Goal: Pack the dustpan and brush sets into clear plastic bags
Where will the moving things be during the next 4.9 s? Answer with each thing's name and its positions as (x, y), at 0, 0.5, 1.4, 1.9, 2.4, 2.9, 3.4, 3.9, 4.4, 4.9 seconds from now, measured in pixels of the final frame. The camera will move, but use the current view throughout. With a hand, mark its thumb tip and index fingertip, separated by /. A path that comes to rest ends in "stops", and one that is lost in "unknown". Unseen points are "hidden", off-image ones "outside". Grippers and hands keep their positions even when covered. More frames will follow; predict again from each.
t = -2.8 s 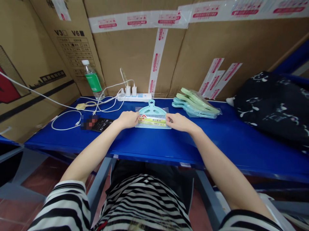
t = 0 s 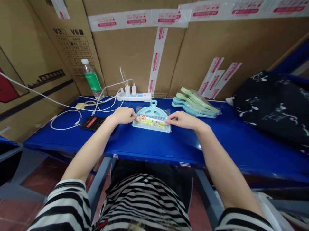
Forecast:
left hand: (130, 117)/(135, 121) (137, 119)/(136, 118) (147, 117)/(139, 112) (146, 127)/(145, 128) (143, 121)/(150, 122) (143, 120)/(150, 123) (134, 117)/(140, 121) (138, 122)/(138, 123) (140, 123)/(149, 122) (138, 121)/(147, 121)
right hand: (161, 123)/(172, 127) (166, 123)/(169, 121) (154, 119)/(159, 120) (156, 130)/(159, 129) (157, 122)/(155, 122) (161, 124)/(153, 126) (173, 124)/(163, 126) (174, 126)/(164, 127) (162, 125)/(161, 126) (162, 125)/(153, 126)

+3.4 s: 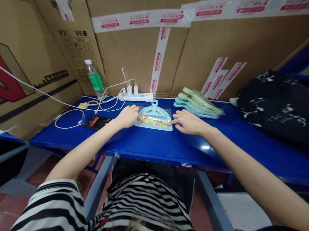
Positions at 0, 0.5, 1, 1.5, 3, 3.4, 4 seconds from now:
left hand: (135, 117)/(141, 121) (139, 122)/(140, 123) (141, 122)/(150, 122) (140, 121)/(148, 121) (144, 125)/(153, 122) (136, 122)/(145, 121) (136, 121)/(140, 120)
right hand: (174, 124)/(165, 126) (175, 126)/(165, 127) (163, 125)/(162, 126) (164, 125)/(155, 126) (160, 125)/(154, 124) (167, 124)/(160, 127) (174, 124)/(166, 127)

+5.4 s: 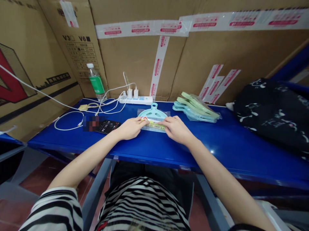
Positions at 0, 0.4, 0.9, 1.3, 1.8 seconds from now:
left hand: (138, 127)/(148, 123) (137, 127)/(148, 123) (141, 128)/(149, 126) (146, 131)/(148, 131) (146, 132)/(140, 134)
right hand: (165, 126)/(156, 125) (165, 126)/(157, 125) (165, 124)/(158, 125) (164, 124)/(163, 127) (163, 127)/(167, 133)

